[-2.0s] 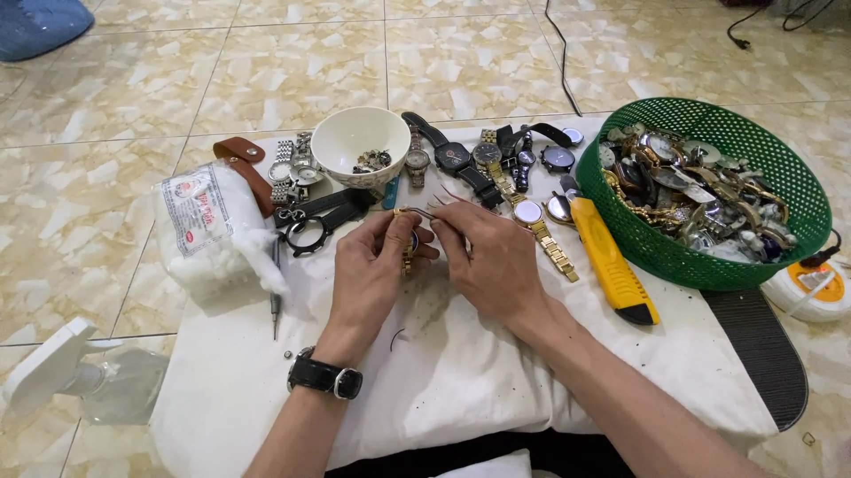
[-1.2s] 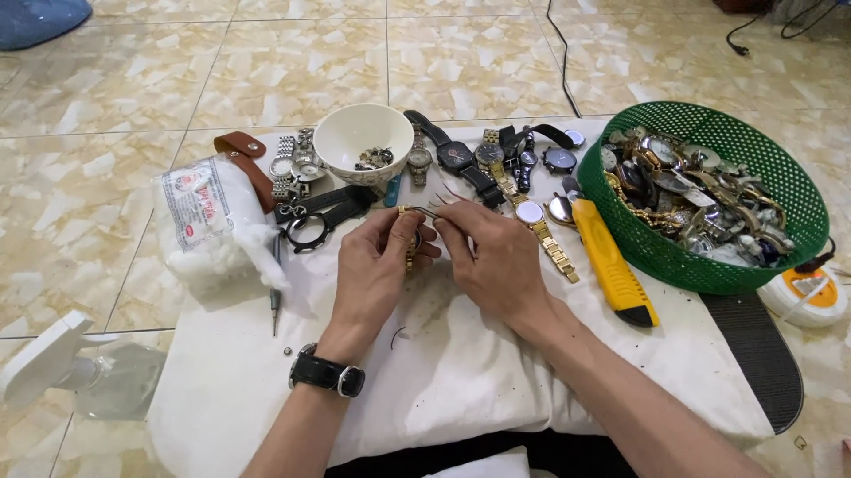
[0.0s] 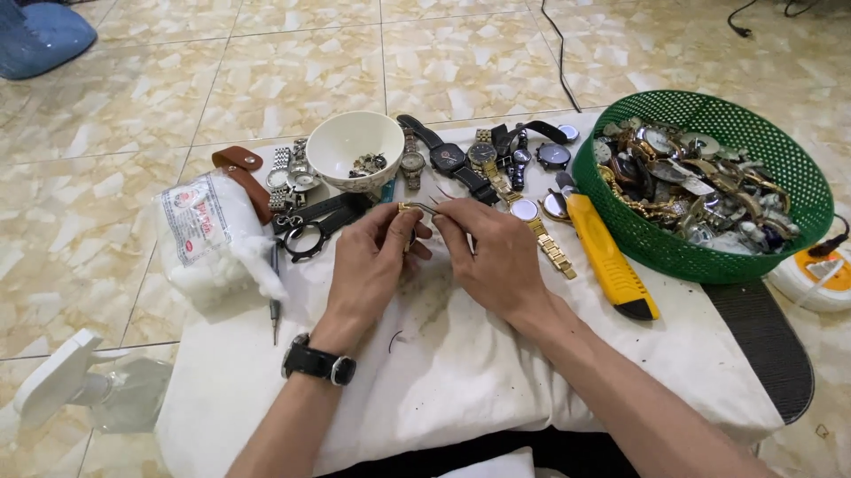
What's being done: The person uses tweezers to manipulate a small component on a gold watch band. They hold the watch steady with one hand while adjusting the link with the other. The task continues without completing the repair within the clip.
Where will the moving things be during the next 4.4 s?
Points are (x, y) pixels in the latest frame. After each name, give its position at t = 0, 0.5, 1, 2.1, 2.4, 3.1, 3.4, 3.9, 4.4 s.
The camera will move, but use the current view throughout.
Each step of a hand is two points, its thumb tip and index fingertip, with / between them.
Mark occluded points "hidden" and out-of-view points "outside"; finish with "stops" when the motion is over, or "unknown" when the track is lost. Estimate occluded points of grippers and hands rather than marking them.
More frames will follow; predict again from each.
left hand: (410, 210)/(423, 218) (412, 209)/(427, 216) (413, 202)/(428, 214) (409, 202)/(423, 209) (426, 223)/(423, 196) (416, 205)/(423, 200) stops

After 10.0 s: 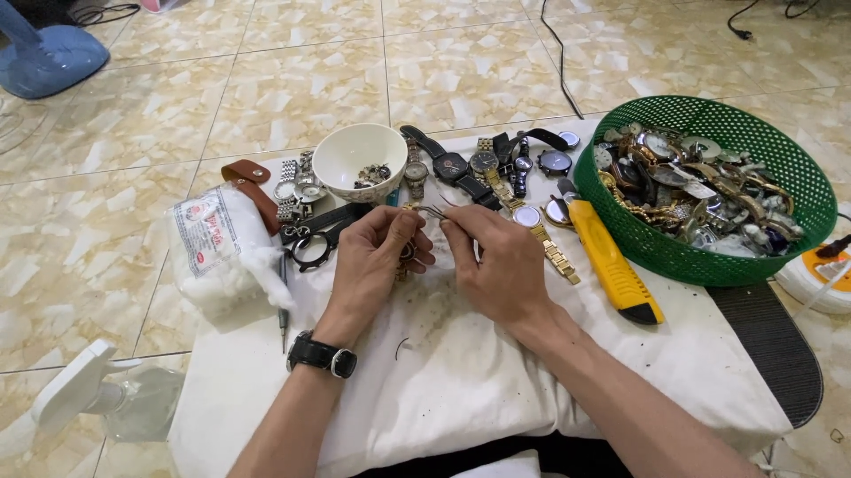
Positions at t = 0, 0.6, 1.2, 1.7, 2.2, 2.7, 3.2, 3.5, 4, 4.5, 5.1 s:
left hand: (411, 210)/(423, 226) (414, 217)/(426, 217) (416, 220)/(429, 220) (418, 219)/(431, 220) (414, 218)/(428, 219) (412, 218)/(428, 219) (411, 217)/(427, 220) (413, 219)/(428, 224) (407, 215)/(423, 221) (415, 217)/(427, 224) (408, 211)/(411, 204)

